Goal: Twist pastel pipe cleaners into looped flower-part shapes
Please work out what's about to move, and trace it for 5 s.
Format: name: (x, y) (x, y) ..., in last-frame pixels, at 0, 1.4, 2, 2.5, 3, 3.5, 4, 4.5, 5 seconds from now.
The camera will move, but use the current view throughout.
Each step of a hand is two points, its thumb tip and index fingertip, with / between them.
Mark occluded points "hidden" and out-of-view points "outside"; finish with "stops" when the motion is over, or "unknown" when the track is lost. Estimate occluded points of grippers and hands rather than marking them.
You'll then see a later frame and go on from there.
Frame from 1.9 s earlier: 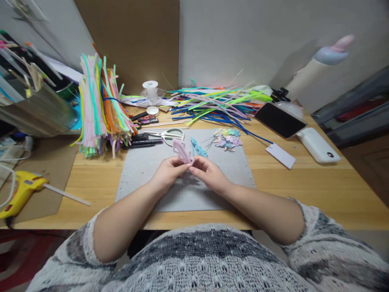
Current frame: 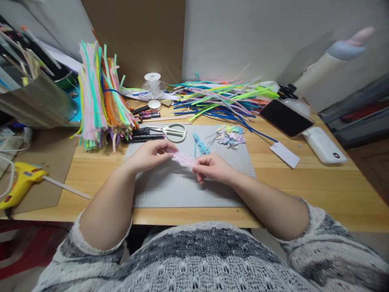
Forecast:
pink looped pipe cleaner piece: (184, 161) (186, 164) (185, 165) (188, 167) (190, 172) (192, 173) (192, 145) (188, 149) (185, 157)
left hand: (174, 157)/(178, 152) (176, 158)/(175, 161) (176, 160)/(177, 162) (182, 166)/(184, 165) (193, 170)/(191, 172) (195, 171)/(191, 175) (183, 153)/(176, 151) (195, 159)/(191, 162) (185, 151)/(183, 154)
right hand: (191, 169)/(195, 175) (192, 172)/(193, 166) (193, 170)/(196, 174) (189, 171)/(195, 176) (188, 171)/(194, 177) (190, 173)/(195, 177) (195, 155)/(196, 160) (193, 158)/(196, 165) (191, 165)/(193, 170)

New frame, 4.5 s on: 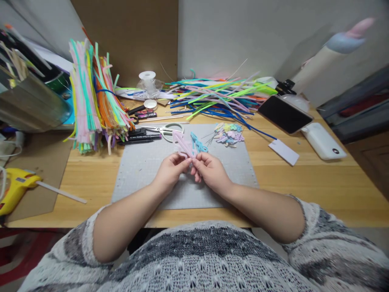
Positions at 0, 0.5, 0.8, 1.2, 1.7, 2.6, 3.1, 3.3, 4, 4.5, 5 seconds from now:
pink looped pipe cleaner piece: (185, 149) (182, 157) (183, 155) (179, 154) (182, 154) stops
left hand: (193, 160)/(189, 162) (183, 151)/(181, 154) (183, 151)/(183, 153) (175, 144)/(173, 148) (175, 149)/(171, 150) (176, 146)/(174, 154) (177, 149)/(173, 154) (176, 149)/(171, 155) (172, 149)/(168, 153) (177, 147)/(175, 149) (182, 150)/(181, 153)

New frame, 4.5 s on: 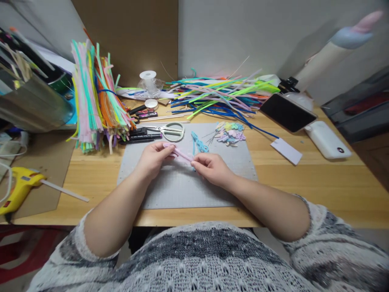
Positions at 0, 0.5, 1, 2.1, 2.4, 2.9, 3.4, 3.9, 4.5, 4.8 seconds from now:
pink looped pipe cleaner piece: (181, 155) (182, 156) (181, 157) (183, 160) (184, 162) (184, 160) (185, 160) (183, 159) (182, 157) (188, 150)
left hand: (177, 147)/(175, 148) (183, 149)/(182, 152) (183, 152)/(183, 157) (191, 163)/(191, 164) (192, 165)/(191, 165) (191, 164)/(190, 164) (191, 164)/(190, 165) (191, 164)/(190, 165) (190, 161)/(188, 163) (190, 159)/(187, 156)
right hand: (192, 164)/(196, 171) (191, 163)/(194, 169) (188, 163)/(192, 169) (187, 162)/(192, 162) (188, 162)/(193, 164) (188, 165)/(193, 165) (189, 163)/(193, 163) (188, 167)/(193, 164) (187, 165)/(191, 171) (190, 158)/(193, 164)

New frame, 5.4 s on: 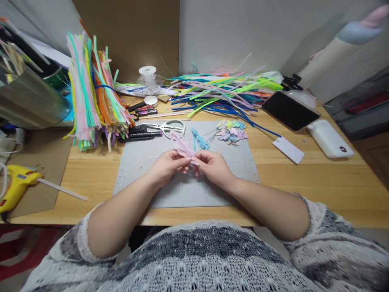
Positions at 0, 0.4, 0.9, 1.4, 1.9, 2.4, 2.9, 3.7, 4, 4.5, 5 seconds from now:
left hand: (194, 160)/(191, 160) (194, 158)/(190, 160) (195, 157)/(190, 160) (195, 156)/(189, 158) (183, 147)/(180, 149) (183, 150)/(181, 149) (181, 149)/(182, 151) (185, 152)/(185, 150) (186, 153)/(182, 153) (190, 158)/(188, 156) (193, 161)/(189, 163)

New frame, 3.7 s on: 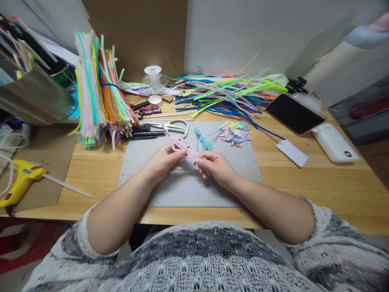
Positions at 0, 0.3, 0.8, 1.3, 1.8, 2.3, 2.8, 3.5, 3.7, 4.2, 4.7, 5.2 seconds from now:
left hand: (189, 152)/(188, 150) (190, 152)/(185, 153) (194, 157)/(191, 156) (196, 160)/(192, 162) (197, 161)/(194, 162) (201, 163)/(199, 162) (199, 161)/(196, 163) (186, 157)/(183, 139) (184, 149)/(177, 142) (197, 160)/(194, 162) (198, 162)/(195, 164) (187, 150)/(185, 150)

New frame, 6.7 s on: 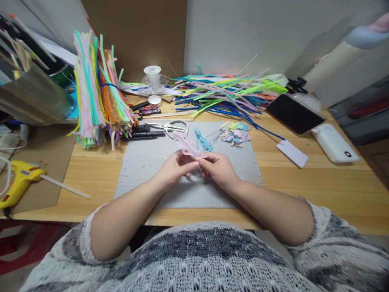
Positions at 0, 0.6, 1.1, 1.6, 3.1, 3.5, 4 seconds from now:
pink looped pipe cleaner piece: (190, 149) (186, 155) (188, 158) (188, 156) (189, 159) (190, 161) (188, 155)
left hand: (201, 164)/(197, 160) (186, 149)/(184, 150) (187, 153)/(186, 153) (187, 151)/(186, 148) (177, 157)/(182, 155) (178, 158)/(181, 159) (177, 153)/(177, 147)
right hand: (195, 158)/(197, 166) (195, 164)/(194, 167) (195, 168)/(193, 173) (194, 164)/(195, 170) (197, 165)/(202, 170) (198, 165)/(203, 169) (200, 161)/(203, 164)

